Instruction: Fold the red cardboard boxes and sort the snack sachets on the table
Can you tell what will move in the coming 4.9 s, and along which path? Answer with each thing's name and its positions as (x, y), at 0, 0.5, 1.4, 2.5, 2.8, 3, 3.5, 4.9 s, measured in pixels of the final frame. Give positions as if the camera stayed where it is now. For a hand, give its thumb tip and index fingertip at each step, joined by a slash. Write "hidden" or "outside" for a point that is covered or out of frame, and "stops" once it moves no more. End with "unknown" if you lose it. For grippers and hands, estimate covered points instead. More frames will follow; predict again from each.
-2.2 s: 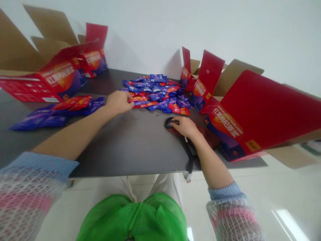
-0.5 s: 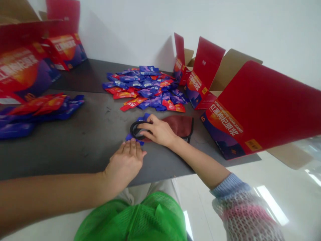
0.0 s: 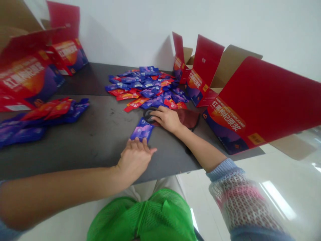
brown cloth with black trim: (184, 118) (171, 121) (173, 120) (175, 121) (174, 122) (178, 121) (187, 122) (172, 124)
purple snack sachet: (142, 131) (144, 120) (143, 121) (139, 133) (139, 127) (139, 132) (141, 129) (143, 121)
left hand: (152, 147)/(143, 139) (157, 149)/(147, 147) (153, 152)/(145, 150) (153, 150)/(147, 147) (154, 148)/(148, 150) stops
right hand: (152, 118)/(150, 114) (140, 135)/(136, 132) (144, 142)/(135, 136) (146, 127)/(140, 123) (139, 133)/(137, 129) (143, 124)/(142, 120) (153, 116)/(152, 111) (138, 138)/(135, 134)

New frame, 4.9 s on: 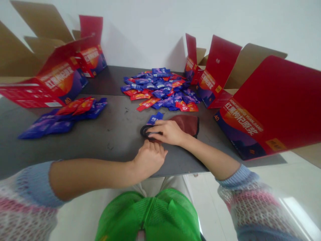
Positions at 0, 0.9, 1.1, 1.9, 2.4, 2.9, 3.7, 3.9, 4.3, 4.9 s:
brown cloth with black trim: (183, 125) (194, 124) (184, 124) (201, 123) (183, 124) (201, 123) (187, 123) (188, 123) (198, 122) (186, 125)
purple snack sachet: (154, 120) (152, 129) (153, 124) (154, 127) (151, 132) (156, 122) (149, 126) (150, 128) (157, 124) (159, 120)
left hand: (165, 150)/(157, 149) (164, 149)/(158, 144) (165, 149)/(157, 149) (163, 148)/(157, 142) (160, 148)/(157, 147) (158, 137)/(157, 124) (153, 122)/(156, 121) (152, 122)/(156, 121) (152, 123)/(156, 122) (153, 125)/(158, 123)
right hand: (150, 136)/(147, 132) (160, 118)/(158, 115) (152, 130)/(149, 126) (169, 114)/(165, 111) (153, 127)/(147, 126) (176, 111)/(169, 108) (154, 128)/(148, 120) (155, 125)/(151, 120) (168, 116)/(165, 113) (152, 135)/(147, 129)

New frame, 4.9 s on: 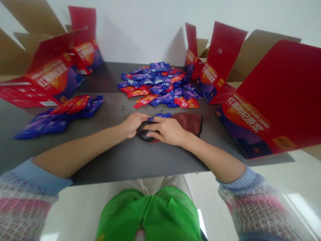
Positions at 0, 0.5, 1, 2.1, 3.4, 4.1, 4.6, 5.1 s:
brown cloth with black trim: (185, 123) (195, 119) (199, 119) (205, 117) (204, 116) (194, 118) (201, 120) (185, 121)
purple snack sachet: (156, 118) (150, 125) (153, 123) (158, 121) (156, 123) (153, 122) (156, 123) (157, 114)
right hand: (148, 134)/(143, 127) (160, 123)/(155, 118) (163, 116)/(161, 112) (170, 114)/(168, 111) (168, 116)/(163, 114) (165, 125)/(154, 125) (166, 115)/(162, 112) (153, 132)/(144, 130)

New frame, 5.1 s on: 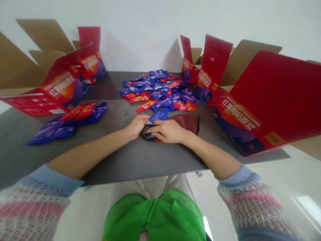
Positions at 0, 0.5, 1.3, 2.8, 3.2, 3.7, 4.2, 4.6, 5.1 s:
brown cloth with black trim: (184, 123) (195, 122) (189, 124) (186, 119) (200, 117) (185, 121) (188, 118) (199, 118) (184, 121)
purple snack sachet: (157, 118) (153, 126) (158, 118) (158, 119) (156, 124) (156, 119) (157, 121) (156, 121) (154, 122)
right hand: (154, 134)/(146, 132) (163, 119)/(158, 115) (159, 131)/(148, 129) (159, 137)/(152, 135) (168, 121)/(165, 119) (156, 127)/(151, 124) (163, 133)/(158, 132) (168, 121)/(166, 119) (155, 130)/(151, 125)

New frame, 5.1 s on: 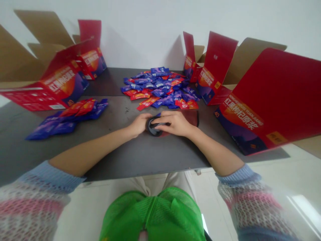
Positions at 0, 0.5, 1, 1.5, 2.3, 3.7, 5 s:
brown cloth with black trim: (186, 118) (202, 118) (185, 118) (202, 118) (185, 118) (201, 116) (209, 114)
purple snack sachet: (155, 118) (160, 126) (151, 127) (160, 124) hidden (163, 124) (159, 120)
right hand: (157, 127)/(153, 122) (170, 114)/(170, 111) (154, 128)/(149, 124) (170, 114)/(170, 110) (156, 131)/(150, 128) (172, 113)/(168, 109) (177, 120)/(169, 118)

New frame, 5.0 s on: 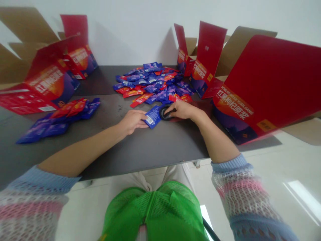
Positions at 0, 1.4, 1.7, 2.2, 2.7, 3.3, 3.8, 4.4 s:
brown cloth with black trim: (203, 108) (176, 115) (180, 113) (198, 112) (181, 120) (192, 127) (181, 114) (192, 127)
purple snack sachet: (153, 116) hidden (145, 130) (150, 125) (146, 129) (150, 124) (146, 125) (150, 125)
left hand: (149, 119)/(150, 115) (153, 143)/(151, 135) (153, 144)/(153, 138) (152, 145)/(153, 136) (152, 143)/(152, 143) (151, 144)/(152, 140) (153, 144)/(153, 139) (160, 146)/(153, 140)
right hand: (171, 115)/(164, 115) (147, 128)/(139, 124) (152, 126)/(146, 125) (169, 111)/(164, 109) (149, 129)/(140, 127) (175, 110)/(164, 109) (157, 130)/(149, 135) (167, 111)/(158, 112)

